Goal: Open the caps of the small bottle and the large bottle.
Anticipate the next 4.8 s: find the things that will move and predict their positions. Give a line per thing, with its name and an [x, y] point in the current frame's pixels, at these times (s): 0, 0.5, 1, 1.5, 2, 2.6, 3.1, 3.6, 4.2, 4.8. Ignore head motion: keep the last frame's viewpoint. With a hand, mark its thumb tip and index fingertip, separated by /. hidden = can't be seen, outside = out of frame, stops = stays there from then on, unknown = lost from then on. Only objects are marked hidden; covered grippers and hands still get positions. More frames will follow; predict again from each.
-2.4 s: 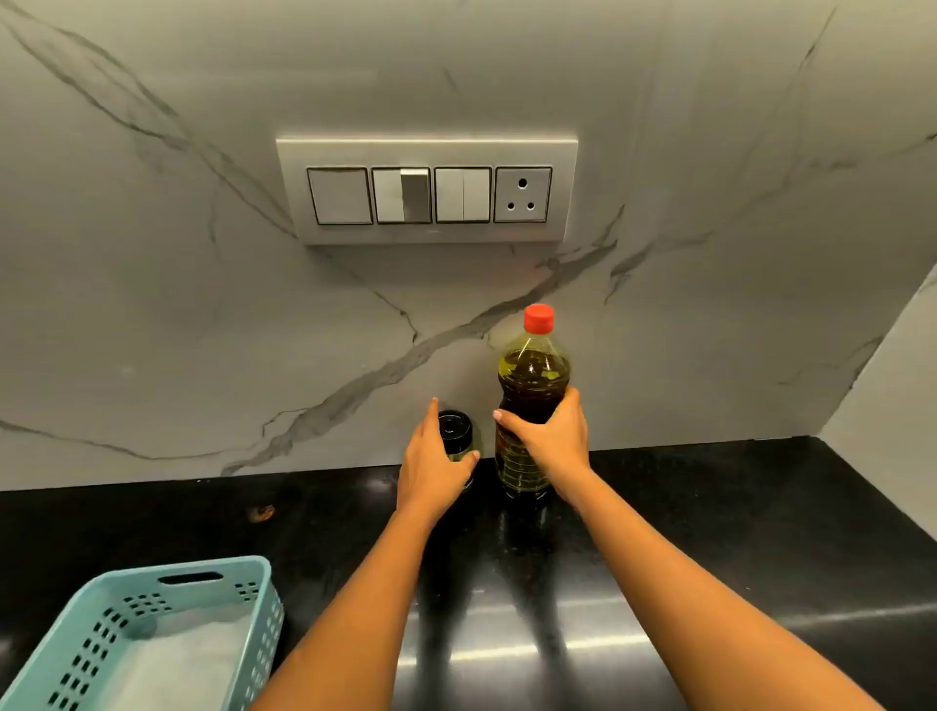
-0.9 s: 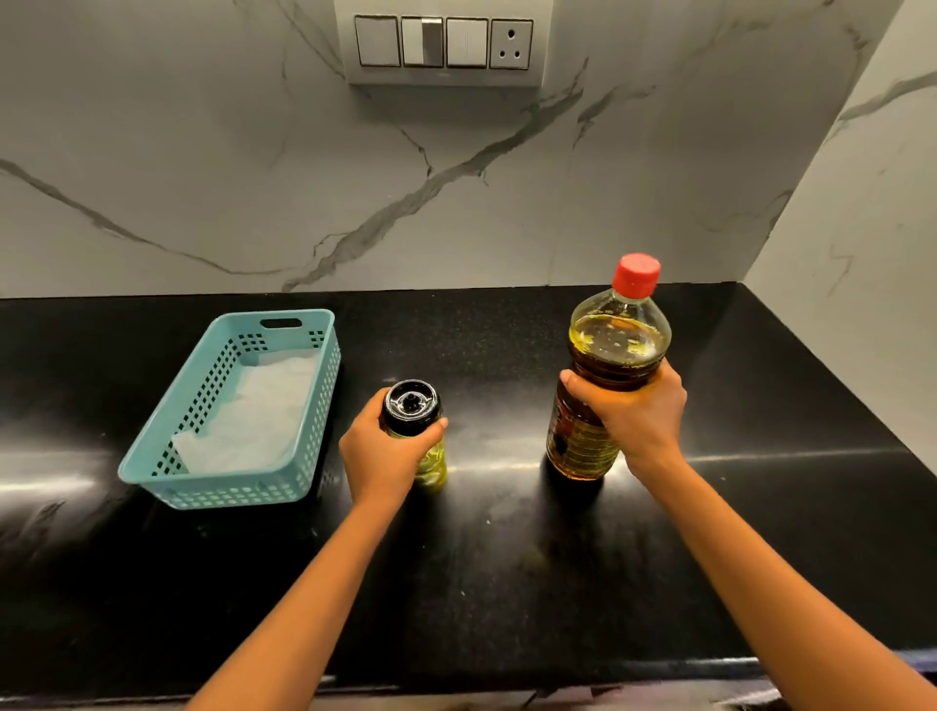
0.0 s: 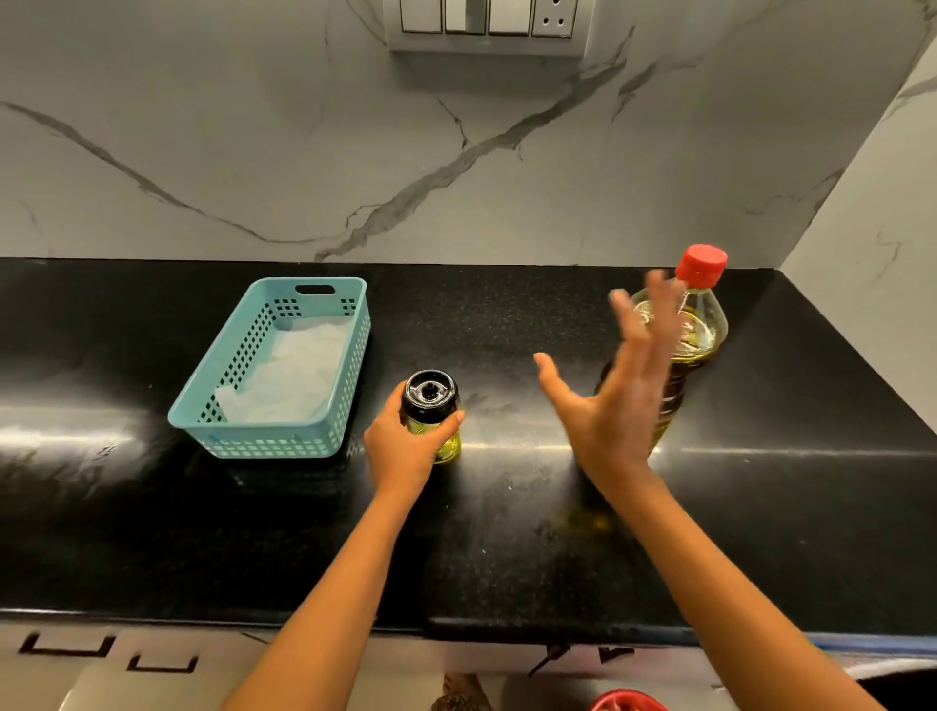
large plastic oil bottle: [668, 367] [668, 367] [668, 367] [668, 367] [668, 367] [668, 367] [651, 378] stops
small glass oil bottle: [435, 421] [432, 426] [431, 423] [433, 418] [437, 415] [470, 414] stops
black stopper cap: [430, 390] [427, 391] [425, 371] [514, 392] [516, 407] stops
red bottle cap: [704, 259] [704, 259] [704, 259] [704, 259] [704, 259] [704, 259] [704, 255] [695, 258] [698, 253] [730, 361]
left hand: [465, 415]/[424, 381] [462, 418]/[429, 384] [466, 418]/[433, 386] [466, 419]/[430, 385] [467, 422]/[425, 385] [518, 377]/[447, 302] [725, 320]/[690, 284] [714, 298]/[688, 272] stops
right hand: [541, 351]/[613, 292] [433, 374]/[420, 370] [437, 364]/[428, 365] [529, 399]/[525, 392] [523, 417]/[532, 409] [557, 338]/[558, 319] [677, 252]/[708, 241] [685, 264]/[684, 246] [668, 262]/[685, 236] [717, 363]/[739, 356]

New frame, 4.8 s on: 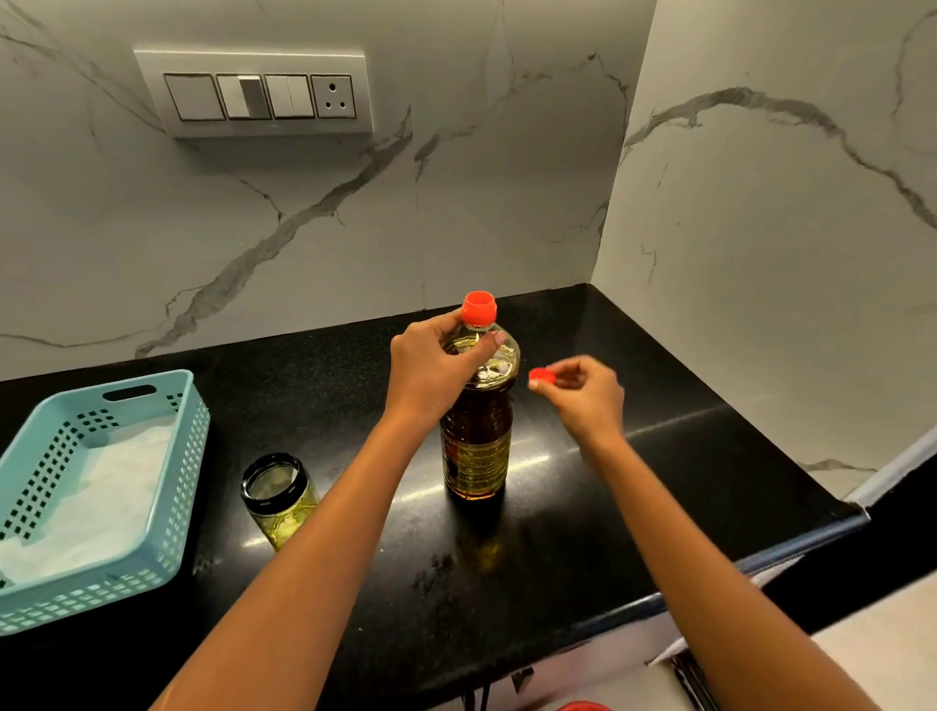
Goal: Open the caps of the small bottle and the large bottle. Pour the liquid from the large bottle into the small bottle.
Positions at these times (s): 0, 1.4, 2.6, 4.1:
large plastic oil bottle: [479, 408] [482, 401] [427, 386] [428, 354]
small glass oil bottle: [281, 500] [280, 509] [262, 517] [257, 521]
red bottle cap: [542, 377] hidden hidden [518, 479]
left hand: [501, 334]/[484, 310] [316, 493]/[259, 449] [283, 495]/[263, 458] [280, 492]/[262, 459]
right hand: [532, 381]/[547, 371] [436, 415]/[478, 361] [372, 425]/[387, 365] [396, 393]/[373, 354]

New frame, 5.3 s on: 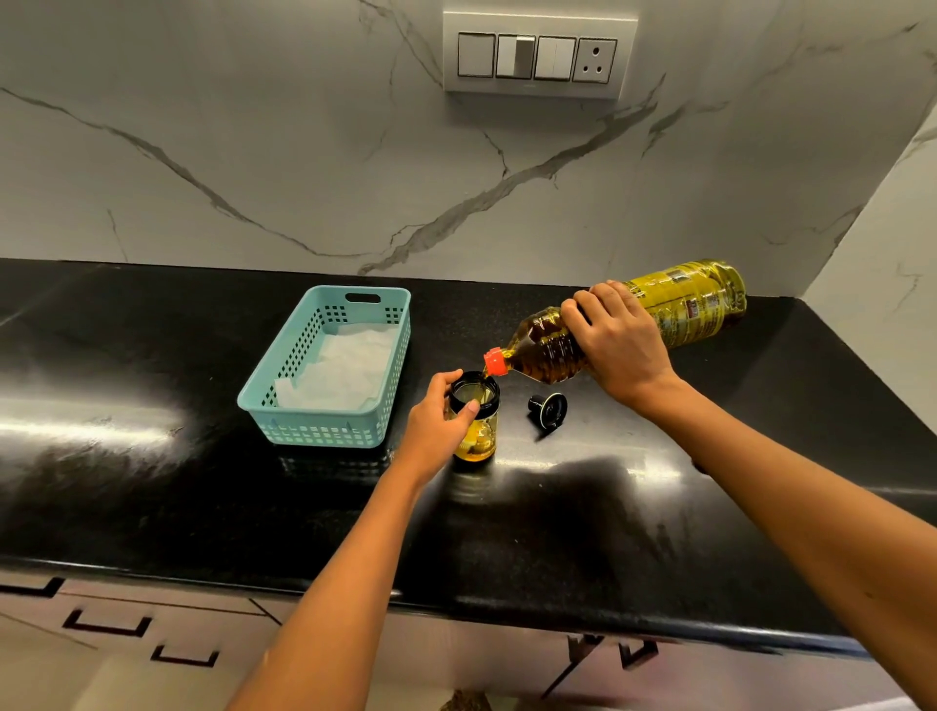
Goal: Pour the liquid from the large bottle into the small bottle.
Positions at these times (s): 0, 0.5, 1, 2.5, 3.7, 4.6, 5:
large plastic oil bottle: [618, 321] [623, 314] [622, 312] [619, 311] [618, 315] [617, 308] [616, 301]
right hand: [592, 348]/[578, 308] [595, 338]/[582, 301] [595, 331]/[581, 296] [590, 332]/[575, 295] [596, 336]/[580, 300] [592, 328]/[576, 294] [592, 323]/[575, 289]

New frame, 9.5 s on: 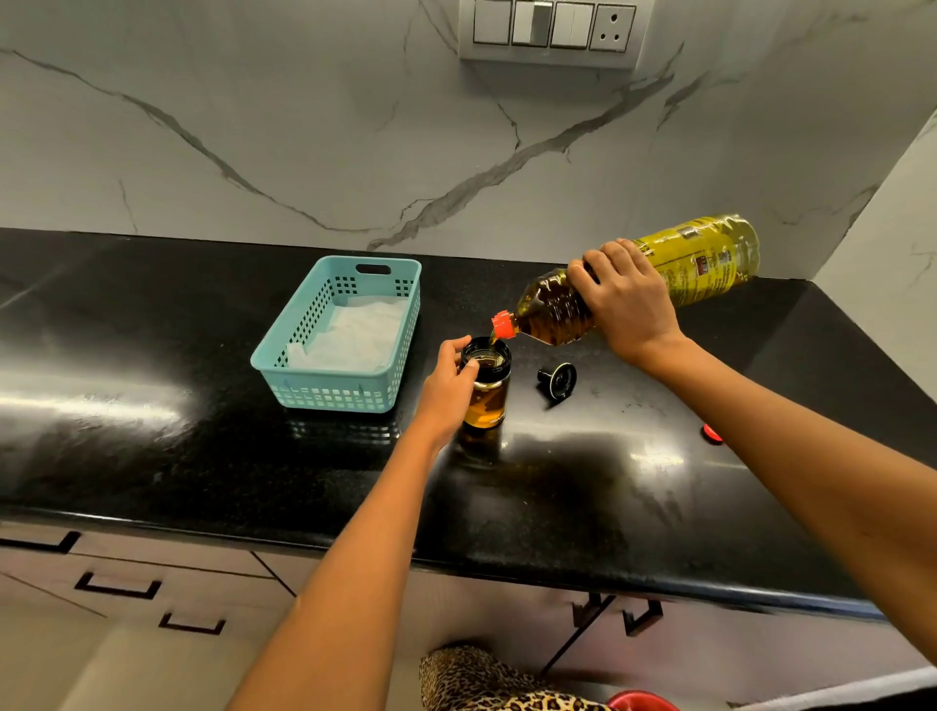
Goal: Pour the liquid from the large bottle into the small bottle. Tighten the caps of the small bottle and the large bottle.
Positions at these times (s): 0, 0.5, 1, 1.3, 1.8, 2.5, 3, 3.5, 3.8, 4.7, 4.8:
large plastic oil bottle: [630, 280] [617, 309] [614, 323] [609, 309] [633, 333] [646, 325] stops
black stopper cap: [558, 380] [558, 380] [558, 380] [558, 380] [558, 380] [558, 380] [550, 379] [544, 382] [539, 380] [502, 319] [492, 328]
right hand: [607, 299]/[589, 264] [586, 326]/[585, 279] [566, 339]/[593, 283] [563, 318]/[603, 272] [600, 313]/[651, 292] [616, 312]/[700, 273] [570, 381]/[560, 364] [555, 388]/[556, 374] [539, 383]/[546, 372] [519, 316]/[502, 303] [511, 326]/[490, 317]

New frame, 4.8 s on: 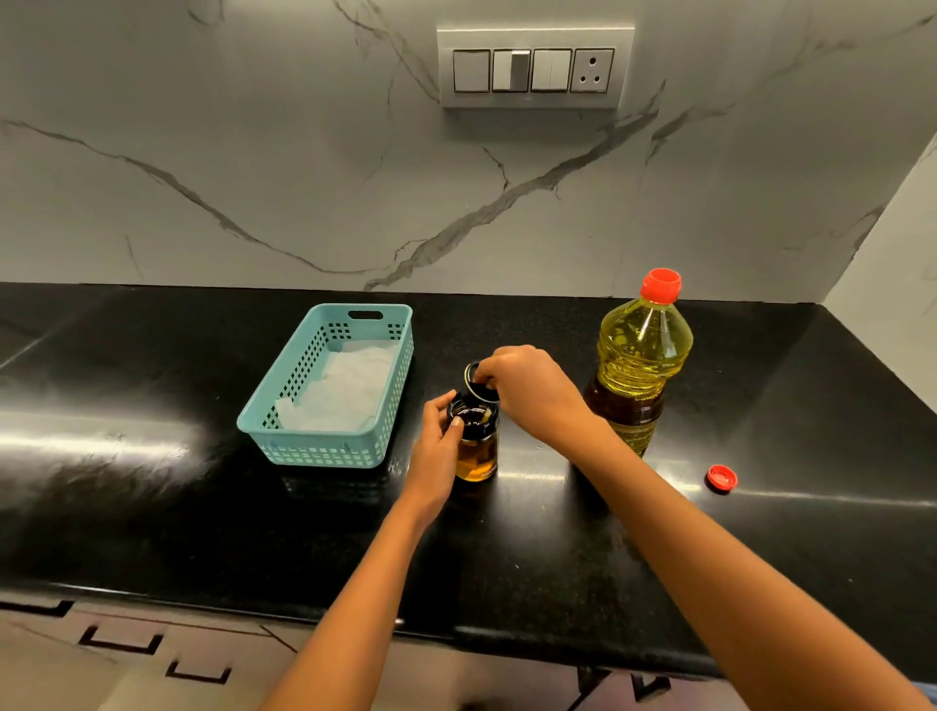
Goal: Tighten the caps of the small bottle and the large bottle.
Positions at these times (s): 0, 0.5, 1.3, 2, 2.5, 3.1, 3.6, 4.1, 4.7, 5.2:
large plastic oil bottle: [634, 377] [634, 377] [634, 377] [634, 377] [638, 390] [636, 390] [640, 393] stops
black stopper cap: [479, 381] [465, 406] [467, 410] [478, 407] stops
red bottle cap: [722, 478] [722, 478] [722, 478] [722, 478] [724, 478] [741, 305] [682, 276] stops
left hand: [461, 416]/[461, 390] [462, 418]/[459, 388] [465, 418]/[460, 385] [679, 327]/[650, 288] [681, 312]/[663, 306] [682, 317]/[661, 300] [673, 318]/[684, 297] [681, 318]/[689, 299] [671, 318]/[686, 296] [677, 323]/[674, 296]
right hand: [496, 381]/[475, 371] [480, 416]/[464, 400] [486, 420]/[458, 401] [741, 337]/[751, 315] [713, 486]/[715, 473] [712, 315]/[734, 297] [657, 285]/[672, 273] [657, 285]/[657, 259] [659, 289]/[658, 260] [653, 299]/[680, 261]

